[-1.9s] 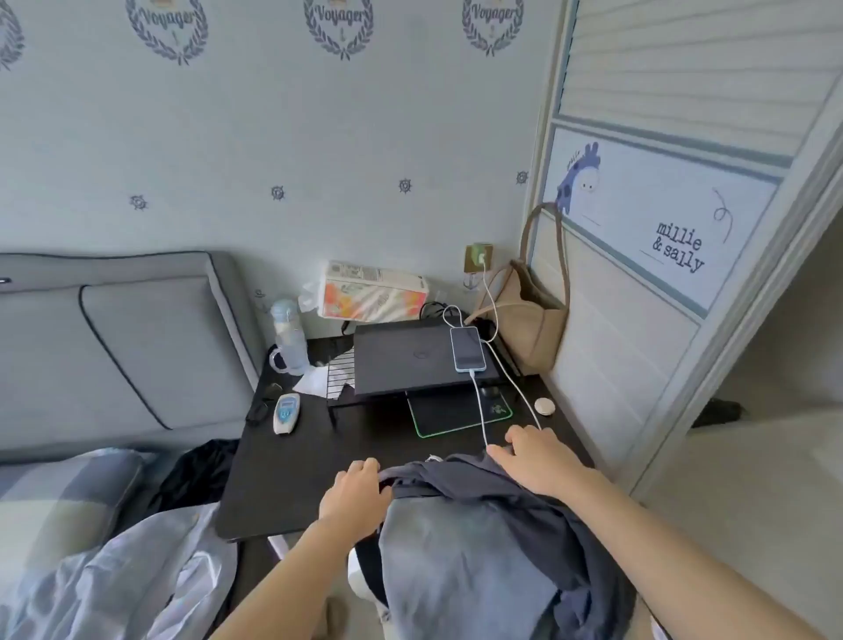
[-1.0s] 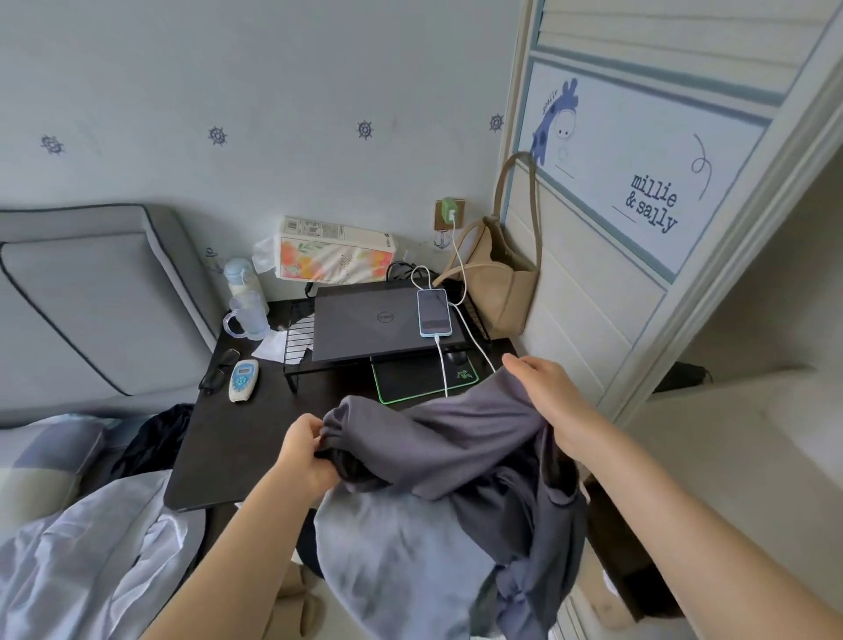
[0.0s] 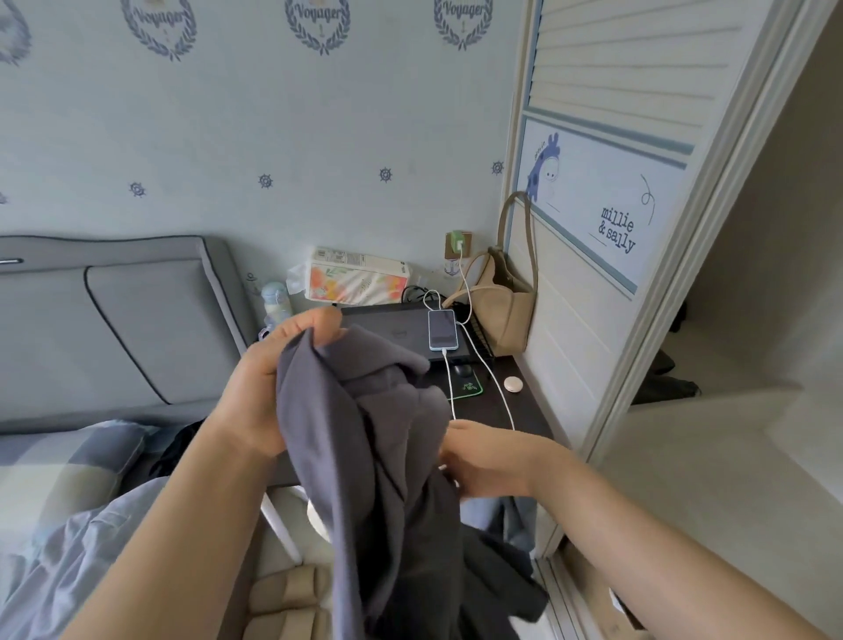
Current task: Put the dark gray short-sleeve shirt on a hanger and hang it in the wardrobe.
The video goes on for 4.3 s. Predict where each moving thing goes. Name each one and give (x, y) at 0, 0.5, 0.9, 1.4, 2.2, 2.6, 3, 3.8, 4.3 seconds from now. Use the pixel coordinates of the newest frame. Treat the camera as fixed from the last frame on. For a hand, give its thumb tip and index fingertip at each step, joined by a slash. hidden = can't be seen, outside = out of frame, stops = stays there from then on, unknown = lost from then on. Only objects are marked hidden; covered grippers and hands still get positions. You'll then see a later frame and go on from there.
dark gray short-sleeve shirt: (389, 488) (406, 444) (515, 440) (633, 447) (539, 449) (644, 463) (731, 498) (829, 387) outside
left hand: (327, 348)/(327, 347) (306, 348)/(328, 341) (419, 365)/(438, 334) (592, 356)/(606, 342) (577, 350)/(568, 326) (597, 342)/(581, 323) (696, 367)/(735, 357) outside outside
right hand: (403, 436)/(410, 460) (528, 309)/(520, 309) (607, 235)/(634, 211) (628, 206)/(625, 260) (632, 302)/(619, 319) (738, 352)/(750, 303) outside outside unknown

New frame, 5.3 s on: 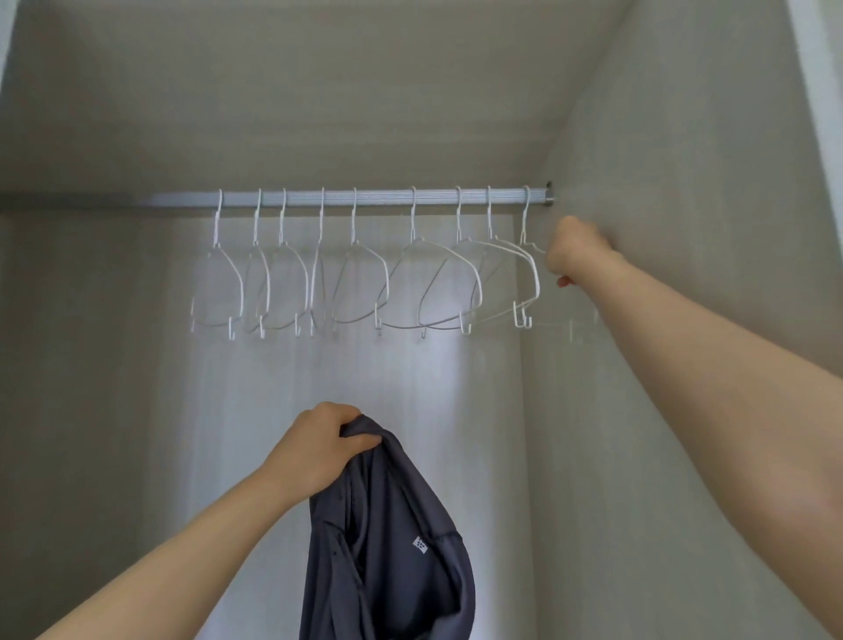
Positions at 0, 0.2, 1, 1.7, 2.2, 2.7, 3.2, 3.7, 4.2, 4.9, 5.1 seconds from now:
dark gray short-sleeve shirt: (382, 541) (384, 554) outside hidden hidden hidden hidden hidden hidden hidden hidden
white wire hanger: (551, 280) (543, 281) (618, 513) hidden hidden hidden hidden hidden hidden hidden hidden
left hand: (376, 432)/(354, 450) (379, 449)/(366, 465) outside outside unknown
right hand: (560, 254)/(562, 264) (551, 264)/(543, 268) (609, 477)/(587, 481) unknown

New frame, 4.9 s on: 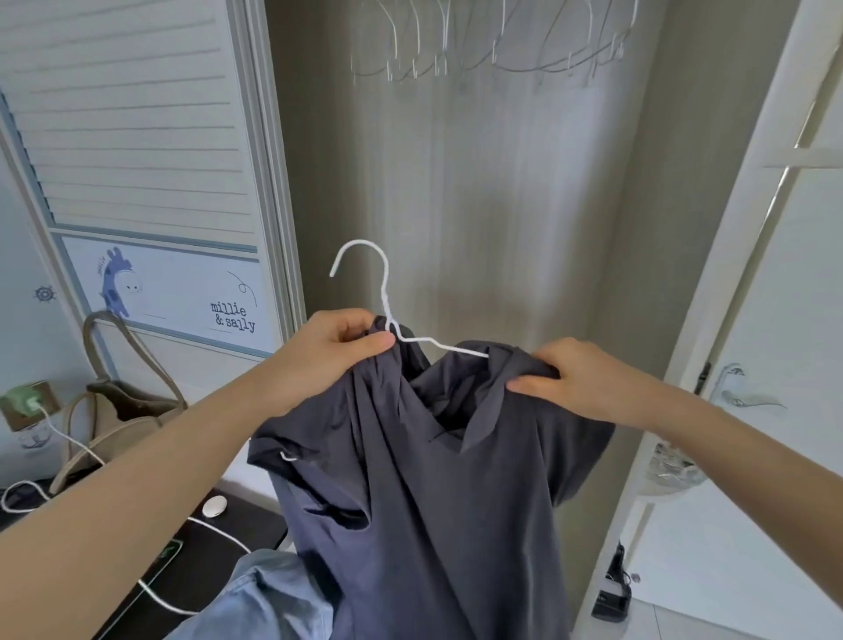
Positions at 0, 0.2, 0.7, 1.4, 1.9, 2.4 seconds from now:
dark gray short-sleeve shirt: (428, 495) (433, 487) (450, 494) (424, 460) (440, 405) (525, 355)
white wire hanger: (415, 346) (426, 336) (455, 365) (441, 319) (457, 250) (585, 130)
left hand: (394, 336)/(394, 356) (372, 371)/(388, 326) (279, 370)/(286, 370) (347, 331)/(341, 347) (390, 269)/(394, 241) (594, 336)/(543, 209)
right hand: (501, 379)/(534, 398) (516, 357)/(505, 364) (557, 367)/(562, 387) (570, 347)/(569, 353) (538, 282)/(527, 311) (584, 158)/(587, 156)

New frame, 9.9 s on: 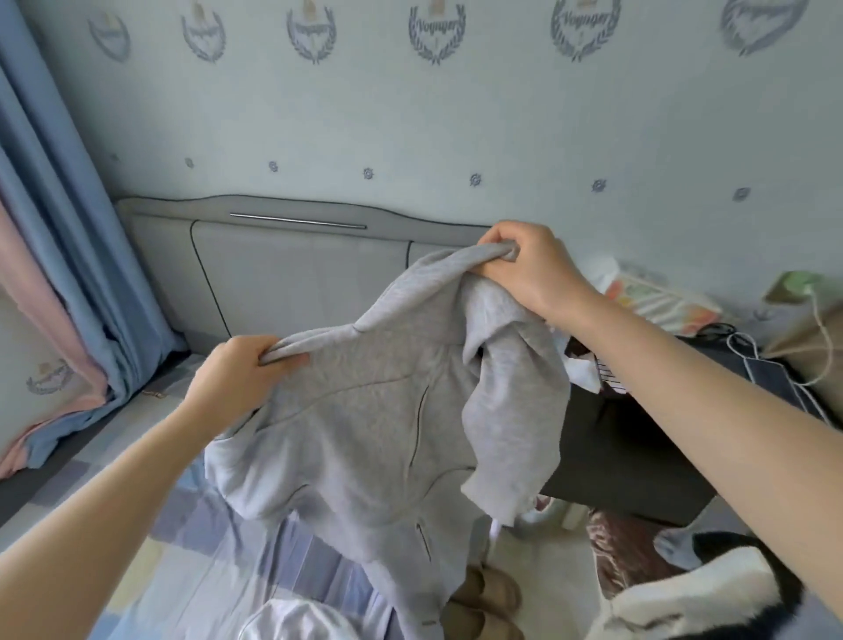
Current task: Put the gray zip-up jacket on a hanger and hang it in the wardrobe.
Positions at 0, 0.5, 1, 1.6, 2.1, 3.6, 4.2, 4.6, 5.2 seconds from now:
gray zip-up jacket: (395, 422) outside outside hidden outside hidden hidden hidden hidden
left hand: (298, 353)/(261, 373) (588, 410)/(593, 504) outside unknown
right hand: (475, 262)/(476, 259) outside outside unknown

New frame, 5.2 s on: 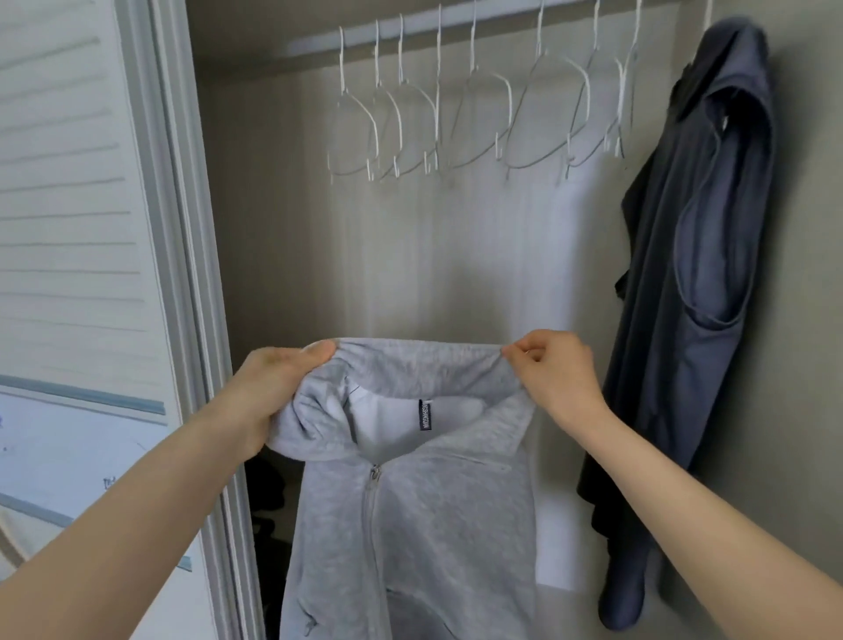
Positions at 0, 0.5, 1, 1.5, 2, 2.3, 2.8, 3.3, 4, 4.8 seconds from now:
gray zip-up jacket: (415, 495) (441, 408) (436, 371) (414, 366) (412, 437) (413, 488) (373, 529) (361, 551) (367, 547) (440, 554)
white wire hanger: (627, 106) (626, 101) (626, 103) (643, 81) (641, 173) (591, 349) (494, 372) (484, 423) (491, 419) (506, 470)
left hand: (336, 343)/(341, 369) (415, 260)/(425, 290) (421, 276)/(390, 289) (421, 268)/(394, 287) (417, 309)/(393, 319) (405, 332)/(386, 345) (347, 371)/(337, 389) (336, 379)/(325, 400) (346, 349)/(345, 368) (437, 369)/(430, 346)
right hand: (508, 343)/(508, 359) (630, 76)/(613, 111) (630, 39)/(649, 60) (634, 40)/(620, 52) (631, 153)/(648, 173) (581, 321)/(568, 329) (585, 396)/(534, 372) (589, 430)/(538, 417) (593, 476)/(543, 464) (531, 401)/(551, 453)

